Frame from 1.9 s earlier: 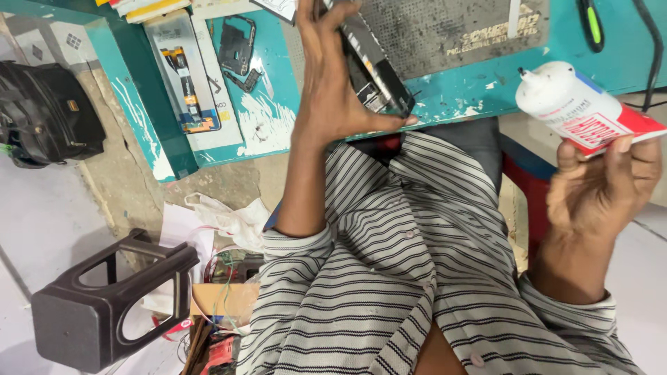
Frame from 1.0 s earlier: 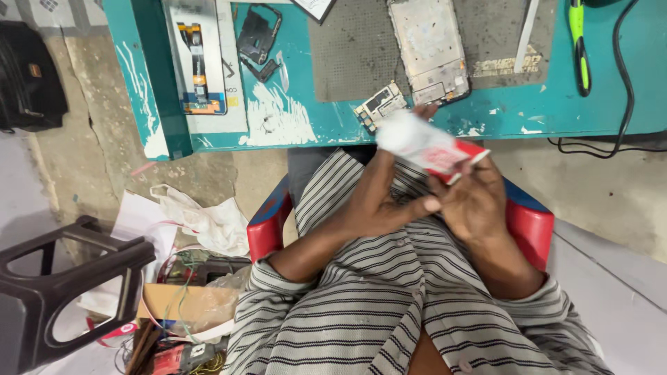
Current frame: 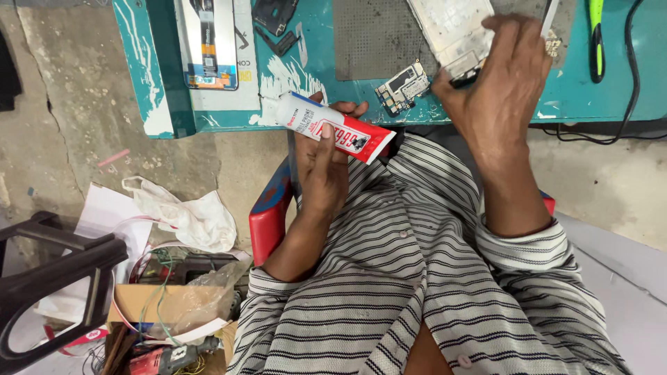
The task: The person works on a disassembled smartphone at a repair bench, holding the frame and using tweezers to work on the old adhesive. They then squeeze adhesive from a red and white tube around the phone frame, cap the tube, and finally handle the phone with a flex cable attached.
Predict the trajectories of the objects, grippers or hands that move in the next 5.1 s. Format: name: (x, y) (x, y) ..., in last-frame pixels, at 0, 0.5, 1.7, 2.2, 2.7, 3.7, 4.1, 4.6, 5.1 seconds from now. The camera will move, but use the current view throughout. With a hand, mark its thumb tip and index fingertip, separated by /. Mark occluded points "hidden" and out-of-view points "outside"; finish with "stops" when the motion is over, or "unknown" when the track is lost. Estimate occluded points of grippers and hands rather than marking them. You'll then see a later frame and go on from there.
red and white adhesive tube: (333, 127) (332, 132) (354, 154) (354, 153) (370, 155) (402, 231) (403, 210) (397, 215) (400, 208)
smartphone frame: (453, 36) (401, 53) (398, 62) stops
pale green cloth: hidden hidden hidden hidden hidden (428, 174) (460, 102) (416, 154) (426, 158)
left hand: (327, 126)/(319, 95) (329, 128)/(322, 96) (376, 161)/(365, 131) (376, 164)/(362, 126) (393, 172)/(383, 129) (420, 238)/(450, 219) (411, 222)/(441, 204) (415, 223)/(434, 201) (416, 224)/(424, 188)
right hand: (451, 76)/(489, 34) (424, 106)/(451, 69) unknown

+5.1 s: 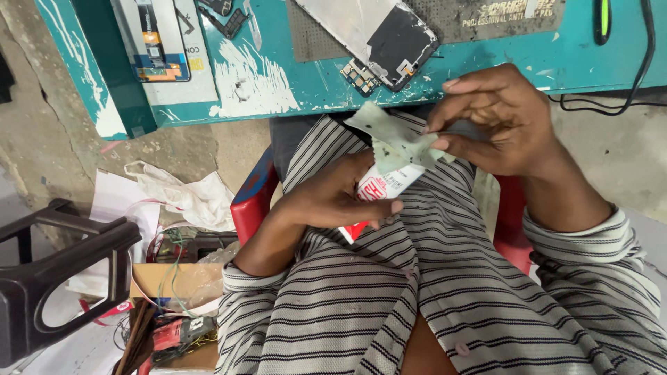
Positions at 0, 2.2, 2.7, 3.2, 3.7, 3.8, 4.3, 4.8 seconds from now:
red and white adhesive tube: (380, 191) (335, 158) (367, 158) (377, 160) (381, 160) stops
pale green cloth: (396, 141) (587, 3) stops
small white tube cap: hidden hidden (482, 17) (448, 70) (424, 91) (424, 92) (423, 96) (421, 98)
left hand: (395, 208)/(407, 167) (362, 169)/(350, 118) (389, 175)/(383, 128) (398, 179)/(388, 132) (402, 181)/(392, 122) (401, 181)/(391, 122) (401, 183)/(392, 129) (401, 184)/(393, 139)

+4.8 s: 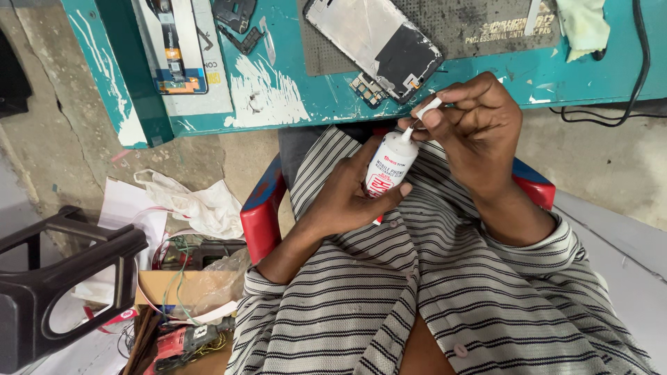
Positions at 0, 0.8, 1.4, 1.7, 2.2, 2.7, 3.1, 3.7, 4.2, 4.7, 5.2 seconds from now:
red and white adhesive tube: (389, 171) (388, 174) (388, 174) (389, 172) (379, 187) (369, 165) (204, 26) (171, 45) stops
smartphone frame: (373, 42) (373, 42) (373, 42) (373, 42) (373, 42) (373, 42) (373, 42) (399, 57) (394, 27) (384, 22) (365, 56)
small white tube cap: (428, 107) (424, 109) (423, 109) (414, 123) (413, 170) (395, 153) hidden hidden hidden hidden hidden
phone motherboard: (367, 90) (367, 90) (367, 90) (367, 90) (367, 90) (367, 90) (367, 90) (367, 90) (367, 90) (380, 66) (449, 61)
left hand: (408, 191)/(400, 147) (406, 194)/(402, 151) (408, 194)/(408, 155) (407, 191)/(404, 153) (374, 212)/(386, 163) (356, 184)/(362, 129) (207, 62)/(172, 14) (370, 38)/(405, 2) (344, 76)/outside (338, 70)/(339, 3) (344, 83)/outside
right hand: (432, 111)/(444, 97) (429, 116)/(433, 97) (430, 115)/(430, 95) (423, 123)/(425, 107) (405, 178)/(431, 164) (402, 145)/(417, 165) (474, 128)/(467, 140) (468, 134)/(464, 142) (397, 110)/(413, 99) (368, 87)/(410, 61) (455, 74)/(478, 40)

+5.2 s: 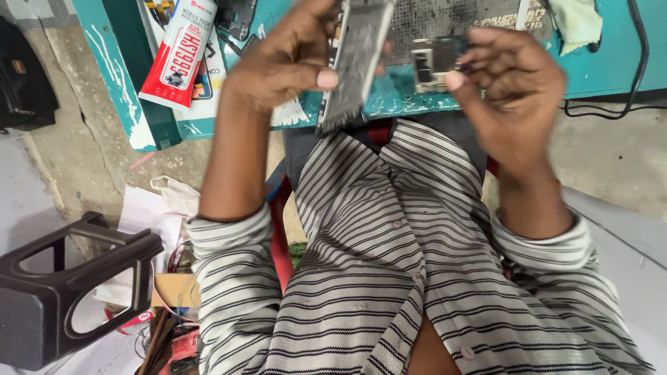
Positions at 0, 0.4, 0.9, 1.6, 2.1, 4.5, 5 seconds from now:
smartphone frame: (354, 60) (367, 80) (371, 80) (391, 93) (392, 94) (315, 83) (383, 90)
phone motherboard: (440, 63) (462, 49) (459, 29) (414, 38) (408, 45) hidden hidden
left hand: (336, 87)/(363, 5) (329, 93)/(393, 44) (326, 85)/(402, 54) (348, 106)/(414, 68) (349, 113)/(414, 73) (308, 90)/(284, 64) (368, 72)/(370, 59)
right hand: (451, 75)/(473, 41) (515, 50)/(490, 49) (505, 7)/(513, 20) (473, 35)/(501, 33) (465, 38)/(472, 23) outside (387, 59)/(400, 59)

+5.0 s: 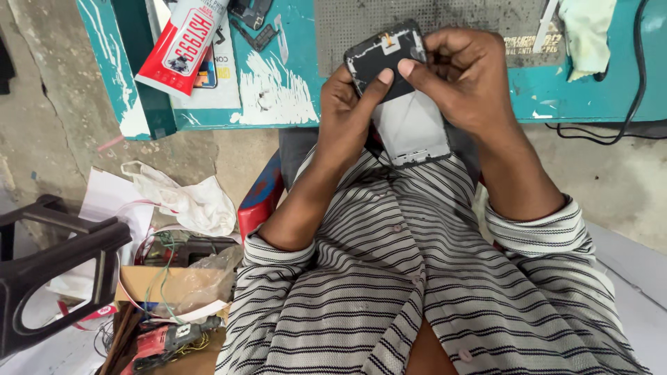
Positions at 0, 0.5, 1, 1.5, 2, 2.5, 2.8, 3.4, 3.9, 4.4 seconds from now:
smartphone frame: (400, 96) (402, 108) (375, 55) (416, 155) (414, 204) (423, 209) (422, 211) (416, 220) (368, 67) (374, 51)
phone motherboard: hidden hidden hidden (396, 193) (397, 263) (409, 269) (411, 277) (404, 282) hidden hidden
left hand: (385, 76)/(388, 63) (385, 77)/(377, 82) (323, 43)/(319, 39) (366, 185)/(368, 172) (370, 258)/(378, 251) (377, 277)/(386, 263) (387, 284)/(393, 273) (372, 283)/(380, 273) (314, 49)/(308, 30) (285, 43)/outside
right hand: (405, 65)/(418, 66) (406, 76)/(414, 80) (456, 120)/(450, 118) (538, 83)/(422, 97) (528, 110)/(431, 100) (503, 160)/(459, 104) (471, 135)/(453, 116) (460, 157)/(445, 139) (429, 138)/(450, 139) (417, 121)/(418, 118)

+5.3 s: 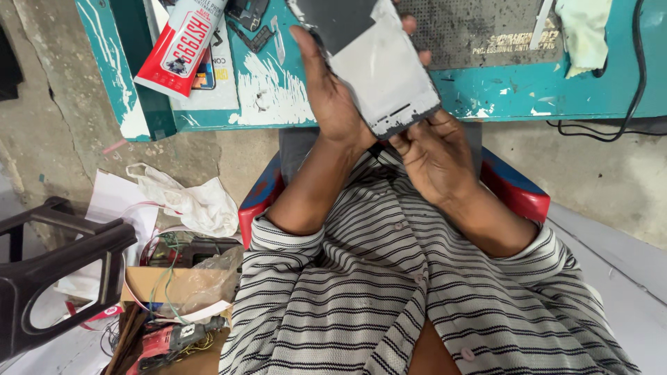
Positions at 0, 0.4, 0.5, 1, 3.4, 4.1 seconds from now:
smartphone frame: (367, 57) (355, 58) (348, 57) (327, 69) (279, 128) (347, 77)
replacement screen with orange flex cable: (204, 75) (204, 75) (204, 75) (204, 75) outside (504, 35)
left hand: (286, 36)/(381, 4) (278, 35)/(360, 10) (276, 35)/(356, 11) (253, 45)/(330, 19) (212, 131)/(261, 84) (277, 51)/(355, 15)
right hand: (415, 124)/(409, 112) (423, 131)/(409, 117) (420, 127)/(402, 113) (404, 112)/(394, 96) (456, 7)/outside (518, 36)/outside

